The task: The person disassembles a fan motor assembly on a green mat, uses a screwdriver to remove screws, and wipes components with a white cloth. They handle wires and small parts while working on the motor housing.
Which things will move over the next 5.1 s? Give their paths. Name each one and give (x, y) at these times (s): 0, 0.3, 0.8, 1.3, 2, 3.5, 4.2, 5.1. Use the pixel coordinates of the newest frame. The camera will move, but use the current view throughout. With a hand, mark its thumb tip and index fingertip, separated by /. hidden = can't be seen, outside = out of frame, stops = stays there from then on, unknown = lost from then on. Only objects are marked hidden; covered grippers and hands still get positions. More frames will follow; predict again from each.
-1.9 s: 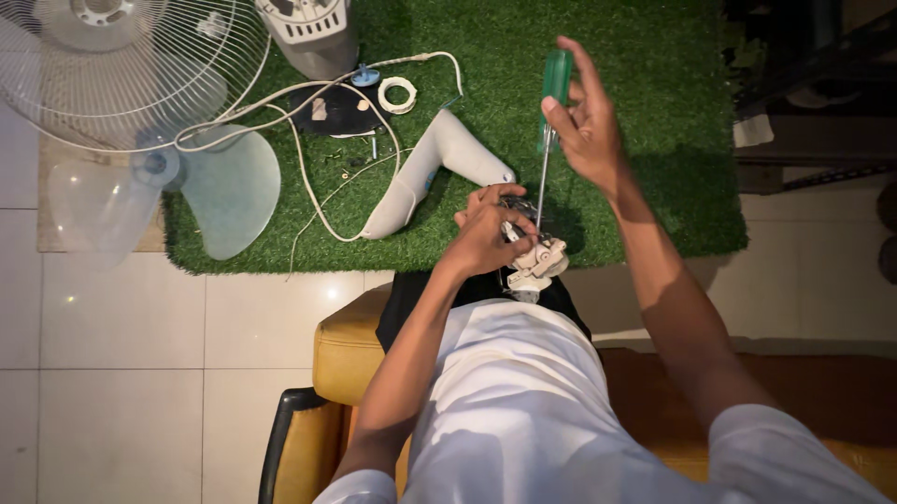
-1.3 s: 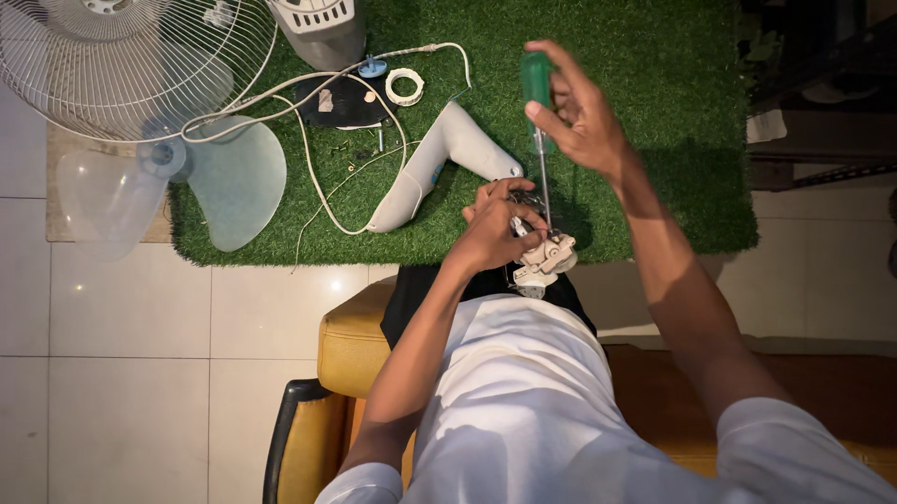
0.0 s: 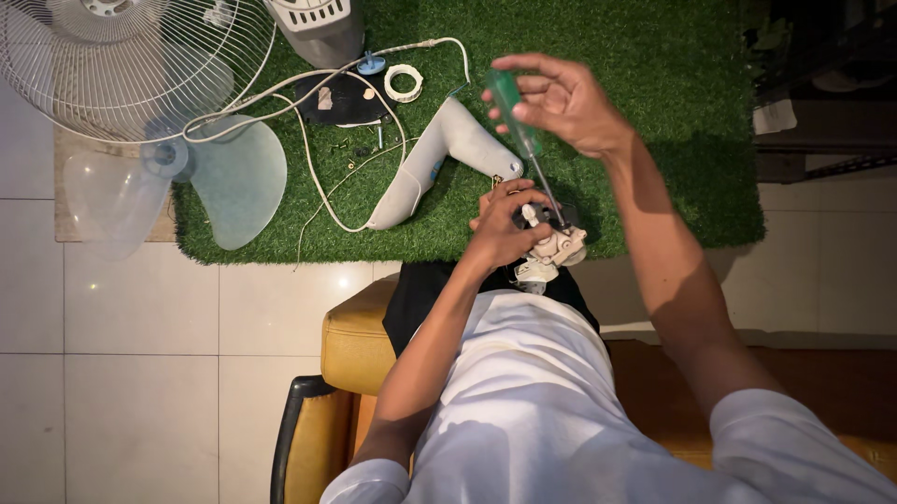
green-handled screwdriver: (527, 140) (530, 137) (530, 138) (539, 136) (534, 140) (532, 144) (538, 149) (546, 147)
right hand: (513, 112)/(497, 66) (519, 105)/(505, 58) (523, 117)/(508, 59) (531, 111)/(513, 55) (522, 133)/(497, 63) (528, 143)/(501, 72) (531, 148)/(510, 76) (534, 147)/(527, 72)

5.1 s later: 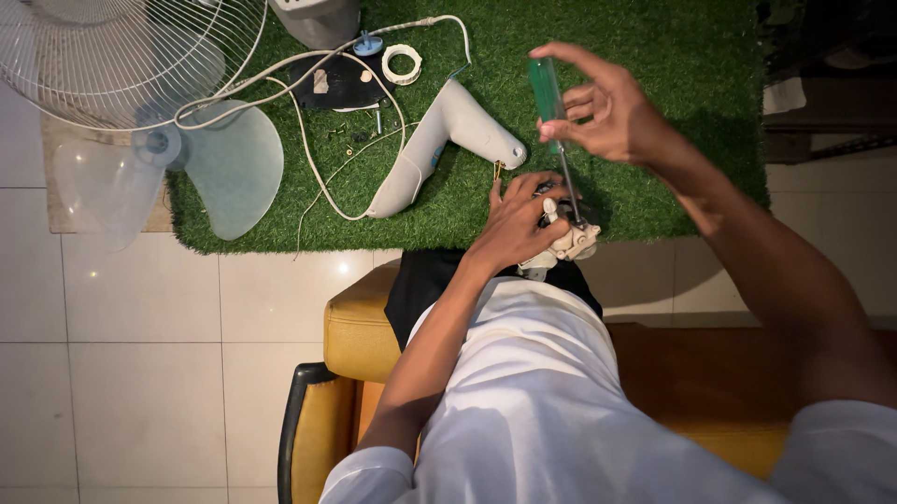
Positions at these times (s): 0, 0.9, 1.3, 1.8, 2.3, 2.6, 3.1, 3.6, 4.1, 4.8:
green-handled screwdriver: (556, 134) (584, 101) (625, 141) (617, 132) stops
fan motor assembly: (561, 230) (563, 226) (567, 226) (564, 225) (556, 215) (549, 195) (542, 173) (537, 174) (544, 181) (587, 170)
left hand: (564, 229)/(571, 199) (563, 224)/(571, 192) (583, 253)/(581, 192) (585, 247)/(578, 195) (589, 222)/(579, 180) (577, 188)/(563, 158) (507, 159)/(515, 136) (537, 215)/(510, 152) (480, 184)/(478, 181) (507, 213)/(504, 208)
right hand: (542, 133)/(535, 52) (564, 89)/(586, 5) (628, 129)/(676, 99) (601, 214)/(569, 206) (582, 211)/(560, 200) (574, 193)/(551, 184) (579, 168)/(547, 168) (573, 177)/(554, 194) (570, 173)/(552, 173) (616, 158)/(581, 161)

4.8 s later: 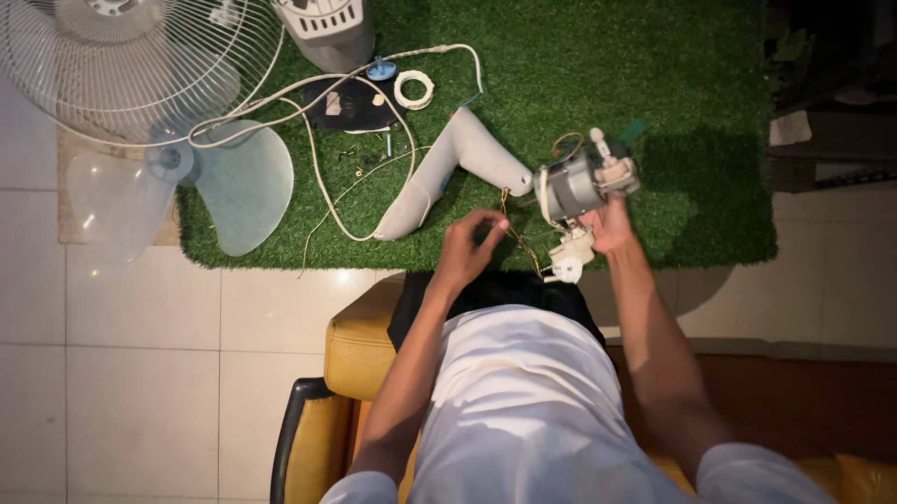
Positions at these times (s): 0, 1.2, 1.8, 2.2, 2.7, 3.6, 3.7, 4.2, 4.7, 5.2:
fan motor assembly: (583, 183) (582, 164) (575, 161) (575, 161) (575, 161) (575, 161) (575, 161) (575, 161) (583, 170) (585, 174)
small white cloth: (226, 14) (226, 14) (226, 14) (226, 14) (261, 44) (344, 114) (373, 136) (504, 195) (623, 194) (626, 175)
white wire fan grille: (129, 34) (129, 34) (121, 33) (106, 7) (102, 3) (154, 28) stops
left hand: (506, 224)/(503, 219) (321, 124)/(319, 125) (233, 95)/(221, 48) (235, 87)/(185, 27) (227, 86)/(158, 25) (297, 106)/(270, 85) (355, 144)/(337, 115) (491, 200)/(492, 190) (593, 207)/(578, 159) (594, 207)/(586, 152)
right hand: (612, 173)/(577, 174) (562, 194)/(576, 182) (479, 145)/(485, 129) (283, 114)/(265, 84) (266, 66)/(243, 43) (372, 118)/(371, 117) (399, 136)/(394, 132) (502, 203)/(496, 187) (618, 200)/(621, 183) (616, 173)/(621, 160)

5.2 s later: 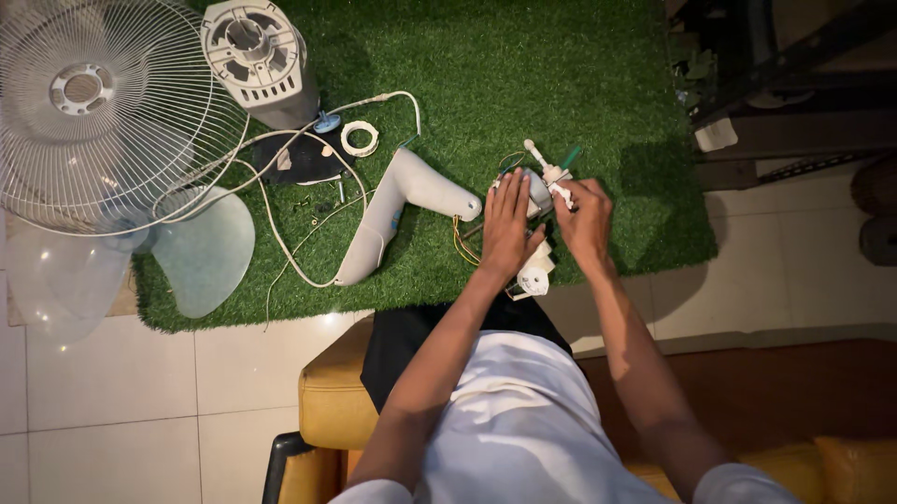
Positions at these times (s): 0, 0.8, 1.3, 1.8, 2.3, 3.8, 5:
fan motor assembly: (534, 193) (535, 190) (539, 193) (534, 188) (539, 188) (524, 216) (524, 205)
small white cloth: (562, 195) (566, 184) (566, 188) (562, 183) (570, 178) (582, 205) (554, 206)
left hand: (544, 227)/(525, 175) (543, 226)/(524, 173) (546, 228)/(527, 175) (543, 227)/(525, 173) (545, 225)/(528, 173) (539, 241)/(522, 173) (538, 232)/(507, 167)
right hand: (559, 191)/(561, 179) (564, 182)/(571, 175) (563, 190)/(566, 179) (565, 184)/(570, 174) (564, 182)/(570, 175) (571, 217)/(571, 202) (553, 215)/(552, 209)

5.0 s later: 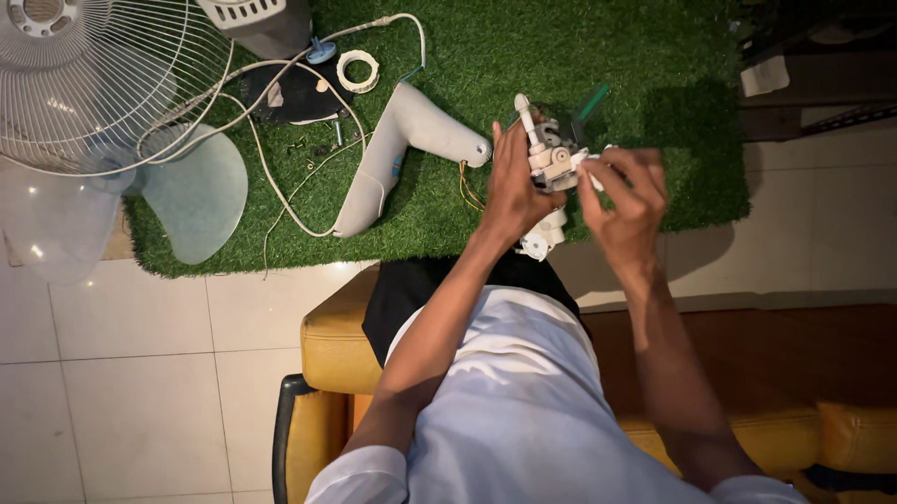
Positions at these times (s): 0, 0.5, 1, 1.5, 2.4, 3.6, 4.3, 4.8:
small white cloth: (587, 165) (566, 171) (564, 168) (575, 172) (585, 174) (592, 171) (582, 165) hidden
left hand: (563, 190)/(533, 113) (570, 191)/(533, 116) (571, 203)/(541, 125) (571, 206)/(547, 129) (575, 203)/(554, 124) (582, 206)/(559, 125) (572, 208)/(555, 126) (571, 208)/(550, 126)
right hand: (583, 173)/(582, 165) (571, 184)/(564, 170) (578, 179)/(559, 173) (573, 176)/(565, 167) (578, 178)/(575, 168) (590, 188)/(569, 178) (583, 185)/(568, 182) (572, 192)/(564, 180)

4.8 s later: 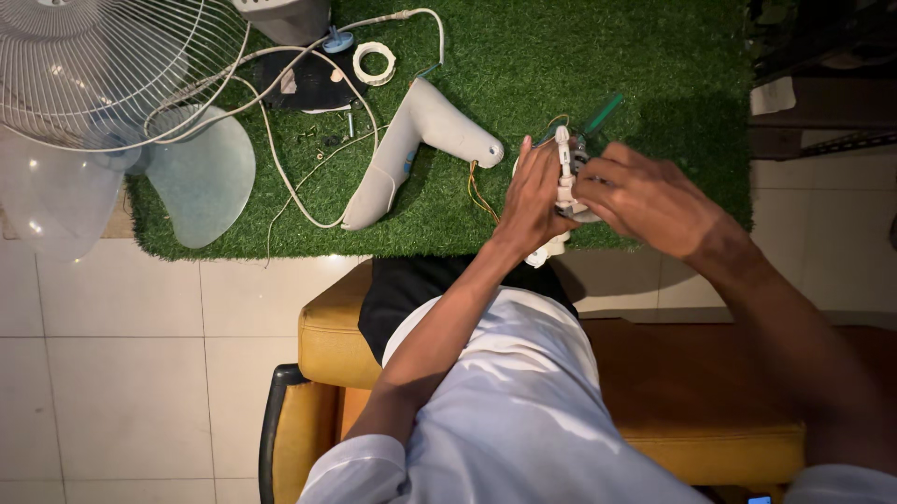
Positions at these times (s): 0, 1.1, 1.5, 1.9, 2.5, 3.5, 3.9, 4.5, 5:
small white cloth: hidden (596, 196) (588, 202) (594, 187) (604, 181) (595, 190) (593, 192) (588, 179) (598, 173)
right hand: (590, 207)/(583, 194) (600, 215)/(574, 199) (594, 219)/(572, 203) (604, 189)/(589, 182) (613, 191)/(580, 185) (599, 189)/(588, 181) (600, 190)/(593, 182) (601, 181)/(584, 181) (619, 194)/(584, 192)

